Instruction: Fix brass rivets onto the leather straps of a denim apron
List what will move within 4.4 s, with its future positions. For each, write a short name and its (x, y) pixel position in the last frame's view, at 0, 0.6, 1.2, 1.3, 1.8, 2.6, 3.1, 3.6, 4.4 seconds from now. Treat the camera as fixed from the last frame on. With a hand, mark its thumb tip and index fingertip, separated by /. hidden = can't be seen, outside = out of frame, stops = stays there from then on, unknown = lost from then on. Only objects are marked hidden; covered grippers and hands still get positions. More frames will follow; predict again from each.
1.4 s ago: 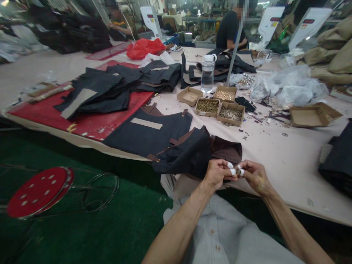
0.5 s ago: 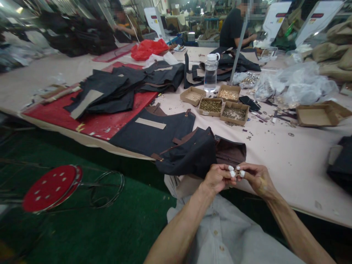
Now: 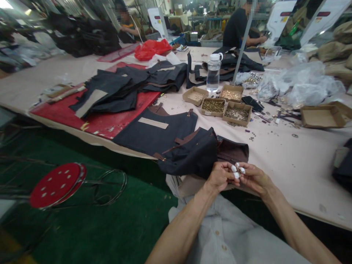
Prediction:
small brass fastener: (239, 170) (242, 171) (243, 170) (242, 171) (243, 169) (237, 168) (244, 168) (242, 167) (257, 160)
left hand: (241, 176)/(236, 171) (242, 175)/(240, 170) (239, 173)/(243, 171) (239, 173)/(243, 171) (243, 172)/(241, 168) (238, 169)/(236, 166) (240, 173)/(246, 172) (240, 174)/(247, 171) (247, 159)/(245, 159)
right hand: (242, 172)/(237, 166) (245, 171)/(242, 167) (246, 169)/(246, 164) (244, 171)/(246, 165) (246, 169)/(245, 165) (242, 168)/(241, 167) (249, 169)/(248, 165) (245, 169)/(245, 166) (261, 161)/(259, 158)

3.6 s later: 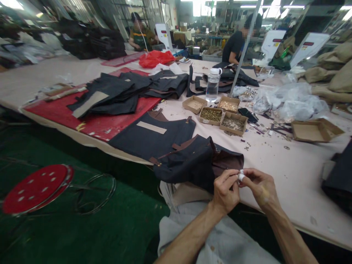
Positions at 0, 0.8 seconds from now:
small brass fastener: (239, 176) (254, 170)
left hand: (237, 183)/(244, 180) (244, 168)/(242, 168)
right hand: (241, 178)/(242, 175) (257, 171)/(255, 169)

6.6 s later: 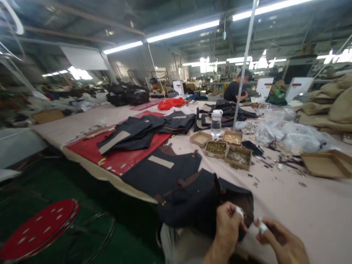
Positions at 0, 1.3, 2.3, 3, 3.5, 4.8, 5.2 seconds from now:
small brass fastener: (255, 226) (242, 241) (241, 237) (235, 233) (226, 236) (231, 235) (236, 233)
left hand: (242, 210)/(240, 211) (240, 229)/(241, 234) (238, 239)/(240, 236) (234, 234)/(232, 228) (225, 237)/(223, 229) (229, 239)/(230, 233) (236, 237)/(233, 230)
right hand: (260, 228)/(257, 220) (252, 249)/(244, 238) (247, 240)/(246, 234) (241, 236)/(240, 231) (231, 239)/(230, 233) (235, 236)/(233, 230) (240, 234)/(239, 229)

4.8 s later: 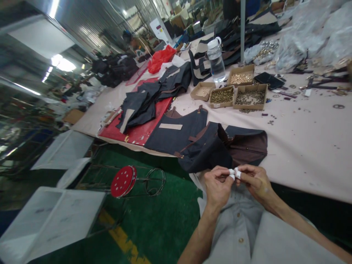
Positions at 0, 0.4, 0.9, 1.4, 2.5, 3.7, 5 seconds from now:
small brass fastener: (235, 174) (239, 172) (243, 150) (232, 148) (231, 148) (238, 147) (246, 151)
left hand: (233, 177)/(233, 173) (239, 175)/(237, 170) (234, 156)/(236, 154) (231, 152)/(231, 149) (228, 148)/(226, 143) (234, 149)/(235, 148) (240, 152)/(241, 149)
right hand: (238, 174)/(236, 170) (242, 173)/(242, 168) (244, 152)/(243, 147) (236, 148)/(235, 147) (237, 149)/(234, 146) (241, 147)/(240, 143) (249, 152)/(249, 150)

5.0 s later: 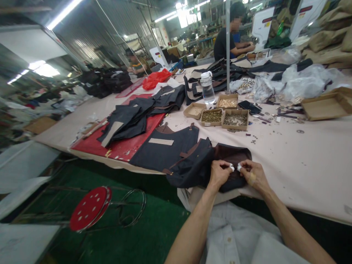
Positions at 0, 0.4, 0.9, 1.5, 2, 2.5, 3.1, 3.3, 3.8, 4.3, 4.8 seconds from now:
right hand: (240, 169)/(240, 167) (239, 167)/(239, 166) (240, 168)/(241, 168) (240, 168)/(239, 167) (240, 167)/(239, 167) (238, 167)/(237, 169) (236, 167)/(236, 168) (236, 168)/(234, 166) (236, 166)/(232, 164) (234, 164)/(232, 164) (235, 165)/(238, 167)

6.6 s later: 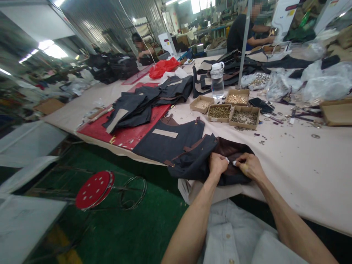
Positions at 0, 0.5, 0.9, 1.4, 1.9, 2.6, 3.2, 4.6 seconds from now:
dark denim apron with brown lining and leather straps: (211, 159) (211, 158) (210, 157) (205, 154) (205, 155) (209, 158) (209, 160) (210, 163)
left hand: (226, 163)/(228, 160) (226, 163)/(227, 161) (225, 160)/(225, 158) (223, 156)/(219, 155) (223, 159)/(222, 158) (222, 164)/(223, 161) (224, 163)/(223, 161) (215, 178)/(216, 173)
right hand: (237, 163)/(237, 163) (237, 163)/(237, 163) (236, 162)/(236, 163) (236, 158)/(235, 156) (260, 143)/(263, 145) (246, 156)/(245, 155) (231, 162)/(229, 163) (239, 155)/(239, 146)

